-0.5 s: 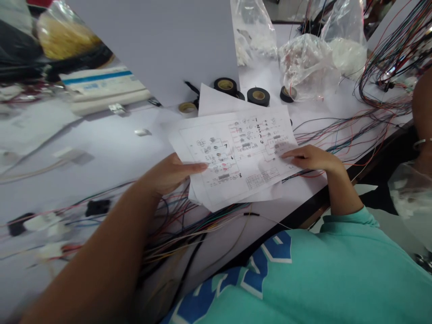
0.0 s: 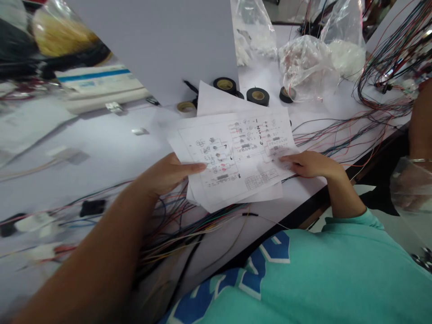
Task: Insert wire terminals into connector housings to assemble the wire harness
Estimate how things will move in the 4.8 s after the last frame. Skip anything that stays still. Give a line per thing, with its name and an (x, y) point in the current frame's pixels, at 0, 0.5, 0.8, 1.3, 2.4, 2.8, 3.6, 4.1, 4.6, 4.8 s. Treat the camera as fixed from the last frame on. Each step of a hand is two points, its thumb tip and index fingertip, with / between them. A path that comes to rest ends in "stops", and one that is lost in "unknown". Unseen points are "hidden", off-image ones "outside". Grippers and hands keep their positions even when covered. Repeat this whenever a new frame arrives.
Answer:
stack of numbered wiring diagram sheets: (234, 157) (234, 156) (235, 156) (234, 156) (235, 151) (234, 151) (232, 150) stops
left hand: (209, 168)/(213, 152) (209, 170)/(211, 154) (209, 168)/(211, 152) (209, 169)/(212, 153) (208, 165)/(207, 150) (210, 164)/(209, 149) (210, 164)/(209, 150) (211, 162)/(207, 145) stops
right hand: (291, 167)/(279, 159) (291, 176)/(276, 162) (290, 175)/(275, 164) (291, 176)/(275, 163) (275, 171)/(273, 158) (274, 170)/(274, 157) (278, 159)/(275, 150) (284, 158)/(273, 147) stops

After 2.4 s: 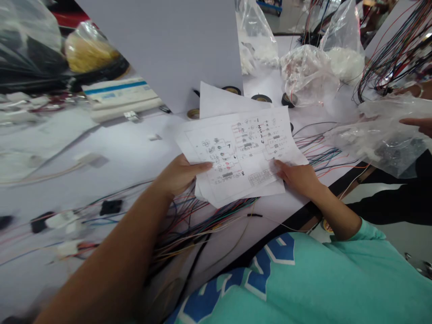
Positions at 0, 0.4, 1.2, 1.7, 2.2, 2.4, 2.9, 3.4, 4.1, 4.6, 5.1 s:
stack of numbered wiring diagram sheets: (240, 154) (239, 154) (238, 151) (238, 150) (238, 148) (238, 149) (238, 149) (238, 149) (240, 150) (232, 139) (222, 142)
left hand: (215, 167)/(214, 153) (217, 166)/(215, 152) (217, 166)/(216, 153) (218, 164)/(214, 149) (218, 163)/(214, 149) (217, 162)/(214, 149) (217, 163)/(214, 149) (219, 167)/(214, 144) (219, 163)/(214, 147) (217, 159)/(206, 137) (213, 156)/(206, 143)
right hand: (278, 172)/(276, 161) (277, 172)/(277, 159) (281, 161)/(278, 152) (287, 161)/(276, 150) (284, 163)/(273, 151) (284, 163)/(274, 151) (285, 165)/(274, 151) (281, 163)/(272, 152) (280, 163)/(270, 153) (282, 162)/(271, 152) (285, 160)/(276, 150)

